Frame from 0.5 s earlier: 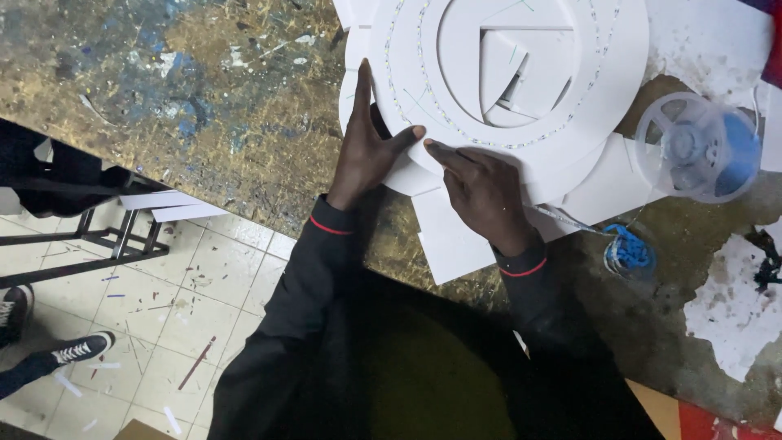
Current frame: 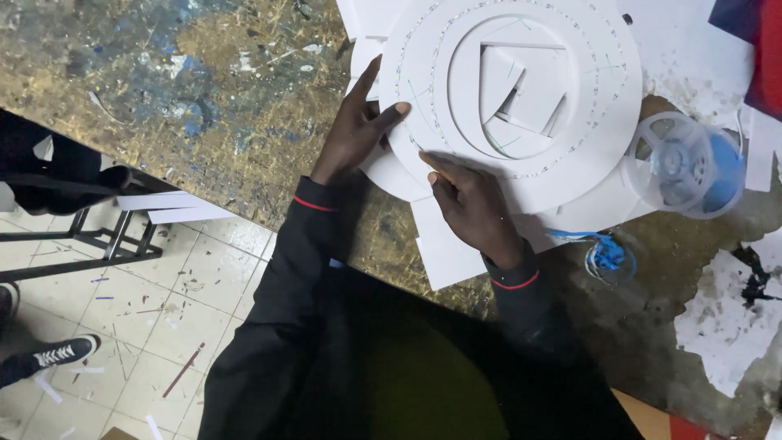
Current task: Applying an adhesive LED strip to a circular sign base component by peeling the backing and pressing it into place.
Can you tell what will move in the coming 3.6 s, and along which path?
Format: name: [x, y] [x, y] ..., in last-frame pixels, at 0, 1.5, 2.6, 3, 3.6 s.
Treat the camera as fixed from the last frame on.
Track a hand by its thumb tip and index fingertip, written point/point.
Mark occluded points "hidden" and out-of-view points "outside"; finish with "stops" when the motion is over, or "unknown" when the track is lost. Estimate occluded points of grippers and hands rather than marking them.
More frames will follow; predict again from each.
white circular sign base ring: [510, 88] [513, 91] [515, 90] [515, 94] [525, 100]
left hand: [406, 106]/[380, 55] [412, 119]/[385, 65] [413, 126]/[385, 72] [414, 128]/[384, 74] [422, 135]/[394, 68]
right hand: [434, 178]/[422, 152] [444, 184]/[422, 152] [441, 188]/[430, 165] [449, 189]/[425, 161] [443, 192]/[422, 168]

